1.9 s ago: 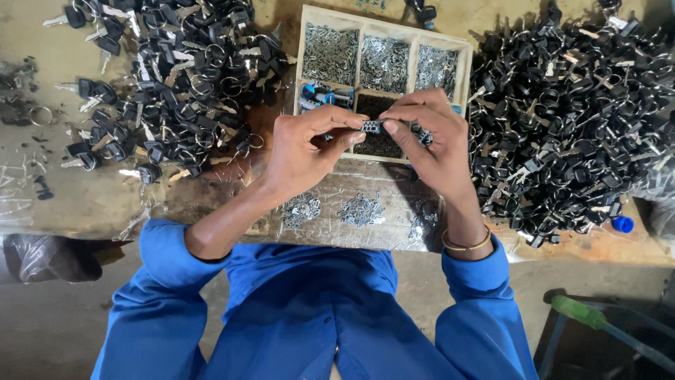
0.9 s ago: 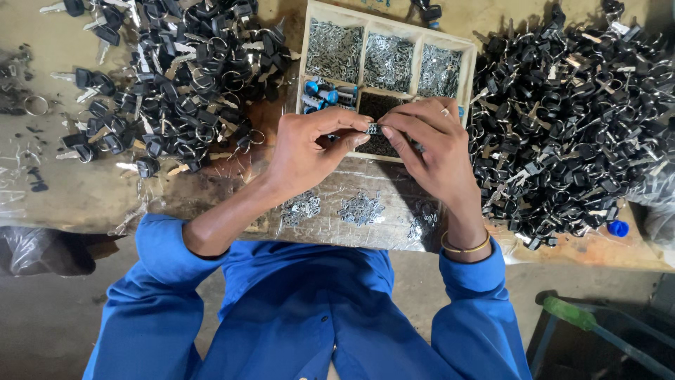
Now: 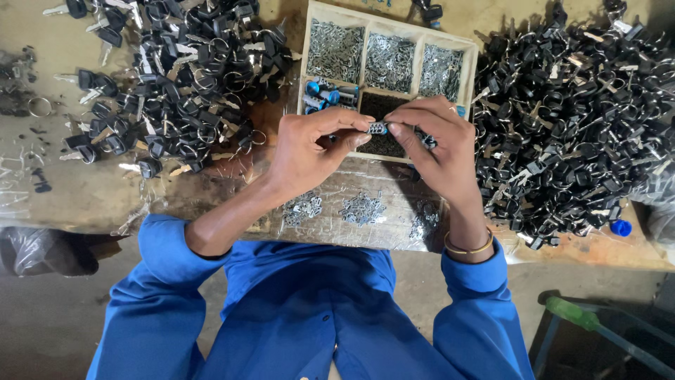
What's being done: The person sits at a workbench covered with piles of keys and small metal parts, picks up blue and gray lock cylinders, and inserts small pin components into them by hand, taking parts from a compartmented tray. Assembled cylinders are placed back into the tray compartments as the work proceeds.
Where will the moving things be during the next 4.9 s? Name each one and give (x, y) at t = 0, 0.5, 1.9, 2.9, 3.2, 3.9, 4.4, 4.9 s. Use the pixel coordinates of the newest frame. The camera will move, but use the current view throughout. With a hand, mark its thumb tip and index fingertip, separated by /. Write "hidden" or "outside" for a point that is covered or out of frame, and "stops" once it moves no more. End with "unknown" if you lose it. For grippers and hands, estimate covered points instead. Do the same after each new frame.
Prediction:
gray lock cylinder with blue cap: (377, 128) (359, 93) (355, 194) (338, 263) (358, 261) (368, 257) (368, 262) (369, 268)
left hand: (362, 138)/(367, 122) (348, 104)/(351, 89) (346, 204)/(340, 193) (333, 272)/(331, 258) (351, 271)/(350, 258) (363, 269)/(361, 256) (366, 273)/(362, 259) (364, 279)/(362, 264)
right hand: (394, 129)/(395, 118) (370, 103)/(370, 93) (406, 232)/(424, 242) (360, 271)/(359, 262) (370, 272)/(376, 256) (416, 273)/(423, 262) (387, 278)/(391, 272) (387, 275)/(389, 268)

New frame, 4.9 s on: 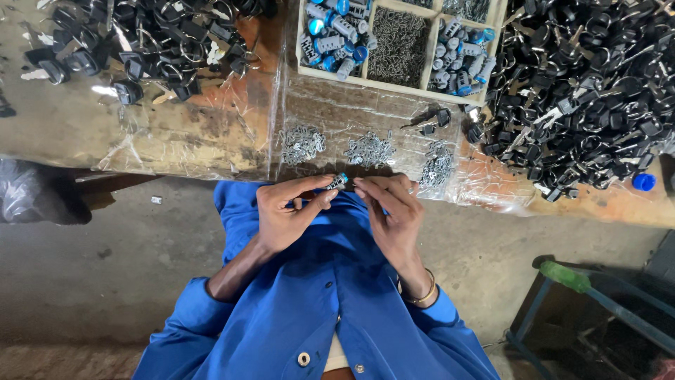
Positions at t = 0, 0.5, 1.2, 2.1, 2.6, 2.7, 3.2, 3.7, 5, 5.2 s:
gray lock cylinder with blue cap: (336, 183) (340, 185) (341, 185) (340, 186) (341, 187) (340, 186) (320, 182) (313, 183) (338, 186) (335, 186)
left hand: (330, 195)/(328, 178) (332, 196)/(331, 180) (333, 197)/(332, 183) (333, 198)/(331, 182) (332, 198)/(329, 181) (331, 199)/(329, 183) (314, 196)/(312, 180) (307, 197)/(303, 183) (328, 199)/(328, 183) (326, 200)/(326, 189)
right hand: (358, 190)/(359, 179) (348, 195)/(358, 186) (397, 177)/(408, 152) (380, 204)/(388, 203) (351, 197)/(358, 191) (348, 195)/(359, 184) (339, 186)/(334, 165) (338, 206)/(335, 199) (344, 198)/(354, 189) (339, 201)/(340, 190)

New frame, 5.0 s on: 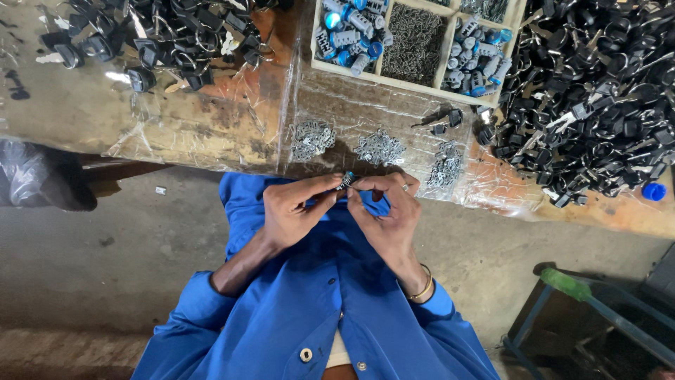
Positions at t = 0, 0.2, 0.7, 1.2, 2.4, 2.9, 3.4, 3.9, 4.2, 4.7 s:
gray lock cylinder with blue cap: (345, 182) (342, 181) (315, 178) (325, 180) (352, 184) stops
left hand: (333, 194)/(335, 178) (332, 195)/(333, 184) (309, 191)/(306, 176) (317, 193)/(313, 179) (341, 199)/(342, 187) (342, 195)/(342, 178) (339, 194)/(338, 176) (340, 195)/(337, 178) (338, 193)/(336, 177) (334, 195)/(339, 183)
right hand: (351, 194)/(361, 185) (345, 196)/(347, 186) (344, 193)/(361, 163) (352, 196)/(351, 175) (356, 203)/(358, 194) (397, 194)/(425, 168) (403, 198)/(411, 181) (403, 200)/(410, 190) (380, 205)/(382, 199) (348, 194)/(362, 182)

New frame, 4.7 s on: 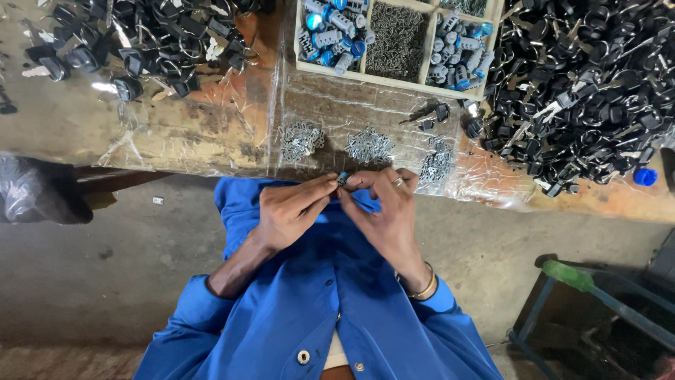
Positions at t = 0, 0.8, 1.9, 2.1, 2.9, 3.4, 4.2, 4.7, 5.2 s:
gray lock cylinder with blue cap: (342, 180) (338, 194) (340, 195) (344, 218) hidden hidden hidden hidden hidden
gray lock cylinder with blue cap: hidden hidden hidden hidden hidden hidden (458, 63) (397, 21) (393, 7)
black-headed keys on a ring: (430, 113) (440, 122) (362, 198) hidden hidden hidden hidden hidden hidden
black-headed keys on a ring: hidden hidden hidden hidden (489, 122) (458, 157) hidden hidden hidden
left hand: (327, 195)/(331, 183) (337, 197)/(337, 183) (338, 201)/(337, 187) (342, 219)/(340, 204) (346, 232)/(343, 201) (407, 126)/(409, 115) (448, 72)/(458, 57) (385, 39)/(395, 10) (384, 27)/outside
right hand: (340, 192)/(353, 180) (430, 131)/(454, 123) (354, 201)/(359, 190) (364, 232)/(368, 225) (491, 134)/(499, 124) (471, 156)/(471, 143) (455, 100)/(462, 83) (407, 38)/(415, 27) (422, 6)/outside

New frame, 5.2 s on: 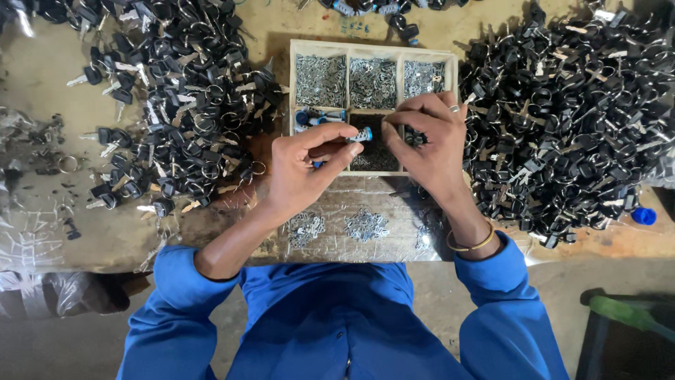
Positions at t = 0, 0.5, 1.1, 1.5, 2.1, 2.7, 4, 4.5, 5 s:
gray lock cylinder with blue cap: (360, 136) (359, 141) (356, 145) (359, 147) (362, 141) (359, 148) (363, 149) (360, 152) (360, 155)
left hand: (356, 151)/(355, 131) (357, 153)/(353, 134) (358, 153)/(353, 139) (358, 155)/(353, 139) (356, 155)/(354, 138) (356, 157)/(352, 141) (356, 160)/(354, 145) (358, 159)/(353, 145) (356, 162)/(354, 153)
right hand: (385, 129)/(389, 125) (374, 137)/(373, 130) (369, 146)/(370, 138) (375, 145)/(371, 135) (380, 137)/(382, 134) (372, 145)/(371, 137) (381, 145)/(376, 137) (372, 153)/(372, 142) (370, 158)/(370, 148)

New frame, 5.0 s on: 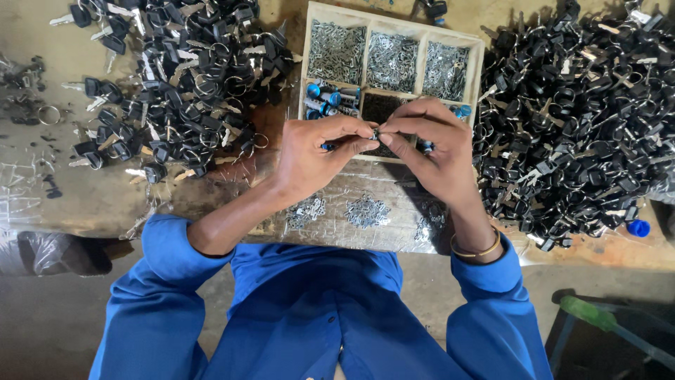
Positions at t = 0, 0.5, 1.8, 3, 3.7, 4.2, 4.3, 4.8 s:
gray lock cylinder with blue cap: (374, 134) (377, 133) (380, 135) (379, 136) (365, 192) (330, 262) (327, 261) (333, 256)
left hand: (369, 141)/(368, 131) (371, 145)/(370, 134) (369, 145)/(366, 138) (368, 147)/(365, 137) (351, 201)/(345, 195) (323, 273)/(319, 260) (321, 272)/(317, 254) (328, 267)/(321, 253)
right hand: (385, 138)/(386, 127) (386, 140)/(387, 133) (404, 120)/(409, 114) (415, 171)/(415, 161) (419, 210)/(419, 198) (396, 262)/(412, 241) (395, 264)/(420, 236) (382, 282)/(381, 276)

